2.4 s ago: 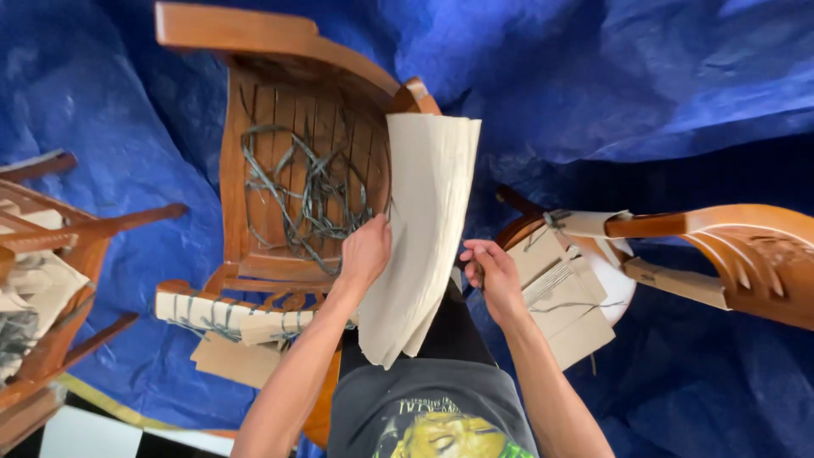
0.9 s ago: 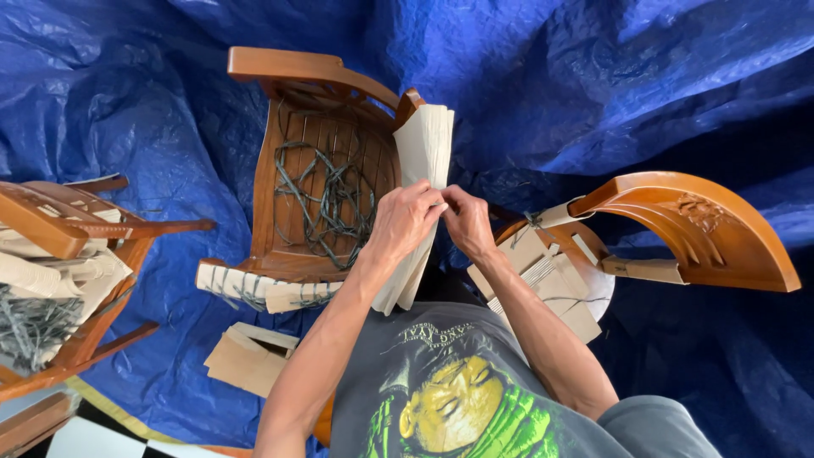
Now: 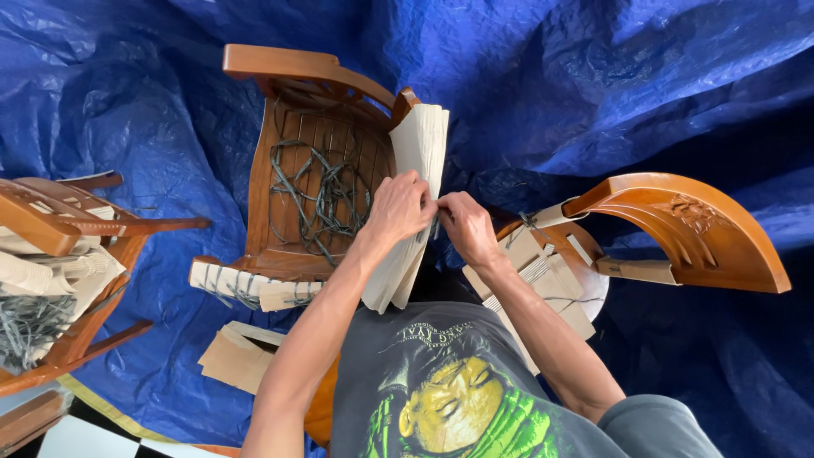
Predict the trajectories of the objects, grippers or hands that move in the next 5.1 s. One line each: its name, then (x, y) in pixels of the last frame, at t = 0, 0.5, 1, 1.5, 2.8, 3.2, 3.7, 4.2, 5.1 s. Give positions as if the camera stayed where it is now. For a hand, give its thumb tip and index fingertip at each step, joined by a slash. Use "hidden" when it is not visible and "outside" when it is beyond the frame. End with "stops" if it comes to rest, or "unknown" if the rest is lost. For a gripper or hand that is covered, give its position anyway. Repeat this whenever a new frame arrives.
grey plastic raffia string: (435, 211) (435, 207) (437, 206) (432, 198) (436, 196) (432, 197) (422, 196) (433, 183) (427, 204)
left hand: (428, 201)/(421, 203) (430, 211)/(423, 218) (430, 201)/(427, 215) (419, 184)/(421, 190) (405, 182)/(411, 186) (404, 183)/(409, 188) (414, 200)/(409, 208) (433, 187)/(421, 186) (425, 209)/(426, 201)
right hand: (440, 212)/(440, 204) (440, 210)/(442, 203) (443, 206)/(446, 200) (449, 203)/(450, 204) (447, 201)/(446, 196) (452, 196)/(446, 196) (432, 192)/(433, 192) (431, 195)/(427, 195) (434, 206)/(434, 205)

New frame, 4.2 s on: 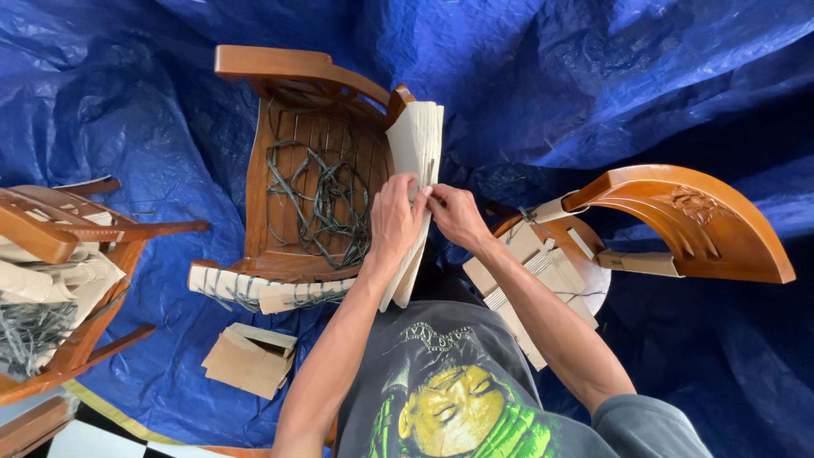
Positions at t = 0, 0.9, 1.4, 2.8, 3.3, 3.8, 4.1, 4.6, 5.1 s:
grey plastic raffia string: (427, 184) (422, 206) (420, 208) (411, 206) (412, 207) (412, 204) (414, 202) (412, 197) (409, 194)
left hand: (427, 189)/(416, 188) (421, 210)/(421, 203) (421, 208)/(413, 204) (417, 190)/(426, 184) (412, 201)/(409, 197) (408, 191)/(401, 190) (410, 193)/(405, 189) (408, 189)/(402, 189) (403, 182)/(399, 183)

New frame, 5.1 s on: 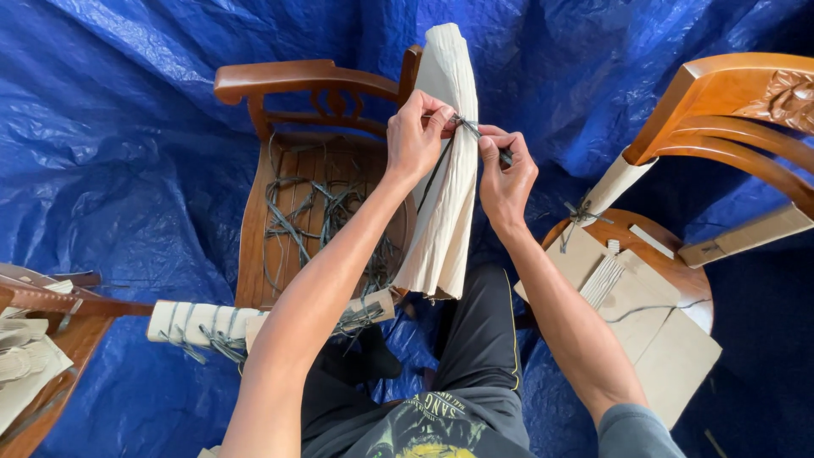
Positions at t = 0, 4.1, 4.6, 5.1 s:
grey plastic raffia string: (458, 123) (501, 137) stops
grey plastic raffia string: hidden hidden (419, 240) (590, 332)
right hand: (485, 135)/(487, 144) (526, 301)/(515, 304) (458, 271)/(457, 229) outside

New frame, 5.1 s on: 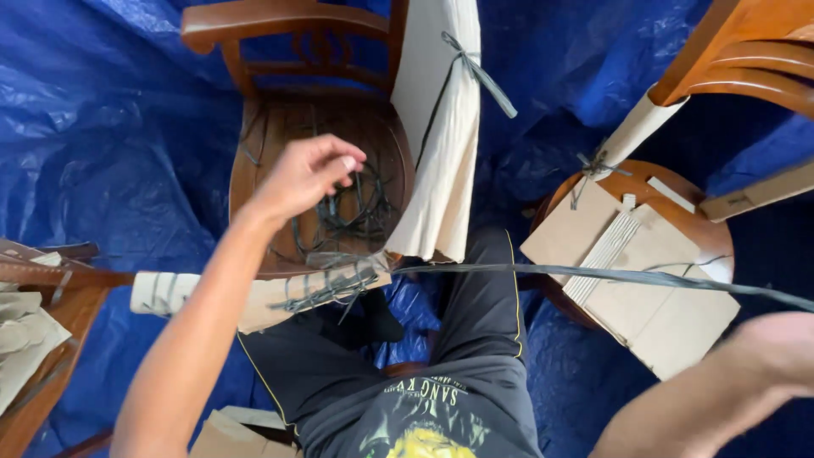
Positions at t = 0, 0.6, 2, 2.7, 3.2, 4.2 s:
grey plastic raffia string: (572, 271) (432, 201) (397, 223) (524, 165) (504, 116) (463, 82)
left hand: (352, 164)/(361, 159) (416, 198)/(420, 199) (387, 215)/(384, 217) (367, 110)/(354, 133) (431, 104)/(412, 102) (487, 46)/(475, 51)
right hand: outside (424, 209)/(423, 209) (437, 220)/(439, 206) (553, 155)/(537, 131) (514, 107)/(500, 104) (461, 75)/(455, 79)

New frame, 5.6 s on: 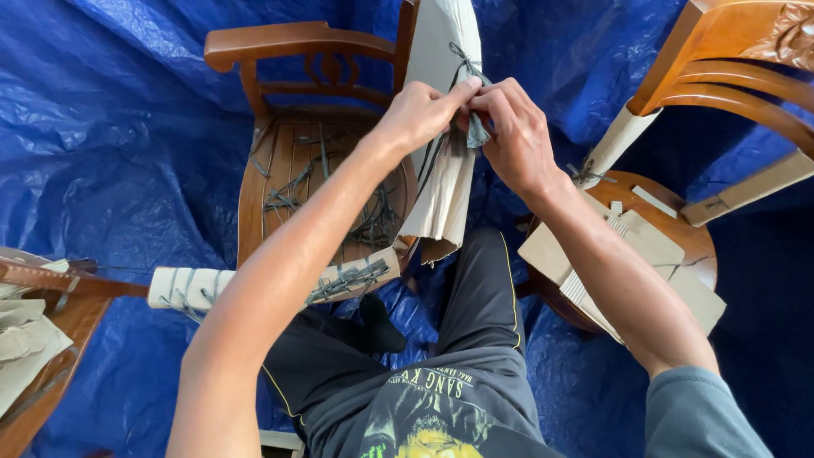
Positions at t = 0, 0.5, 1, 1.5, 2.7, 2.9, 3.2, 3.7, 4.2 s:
grey plastic raffia string: (471, 125) (469, 100) (463, 120) (461, 123) (465, 79) (461, 96) (456, 115) (464, 117) (465, 108)
left hand: (474, 87)/(453, 132) (426, 66)/(442, 77) (409, 83)/(422, 101) (407, 82)/(422, 100) (475, 65)/(456, 67) (462, 99)/(433, 111) (443, 80)/(446, 107) (460, 115)/(458, 107) (460, 118)/(452, 107)
right hand: (479, 122)/(474, 104) (499, 106)/(495, 114) (502, 148)/(488, 151) (491, 126)/(476, 124) (449, 104)/(447, 109) (457, 97)/(455, 109) (466, 98)/(467, 111) (469, 114)/(468, 108) (470, 118)/(472, 97)

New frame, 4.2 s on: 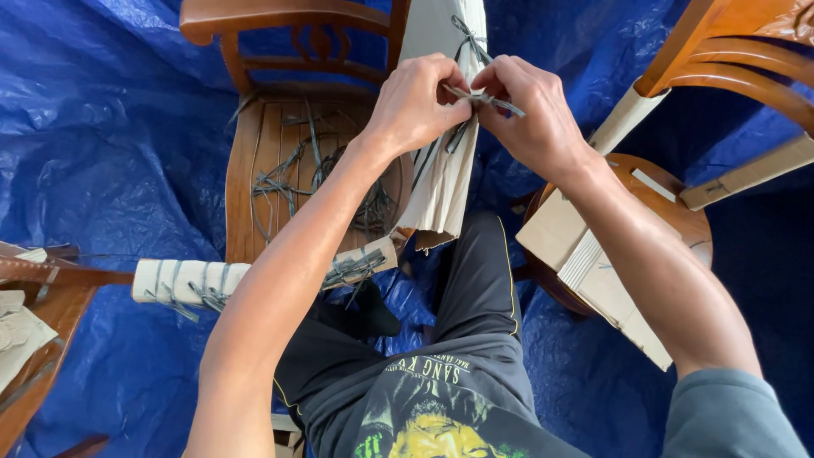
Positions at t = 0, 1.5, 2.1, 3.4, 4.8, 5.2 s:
grey plastic raffia string: (474, 98) (489, 116) (480, 123) (492, 93) stops
grey plastic raffia string: hidden hidden hidden (352, 163) (541, 105) hidden
left hand: (468, 108)/(460, 97) (473, 103)/(467, 94) (462, 90)/(450, 87) (370, 161)/(355, 155) (500, 280)/(515, 273) (451, 245)/(435, 209)
right hand: (479, 109)/(482, 87) (485, 108)/(488, 96) (486, 134)/(492, 130) (461, 217)/(456, 219) (573, 215)/(537, 195) unknown

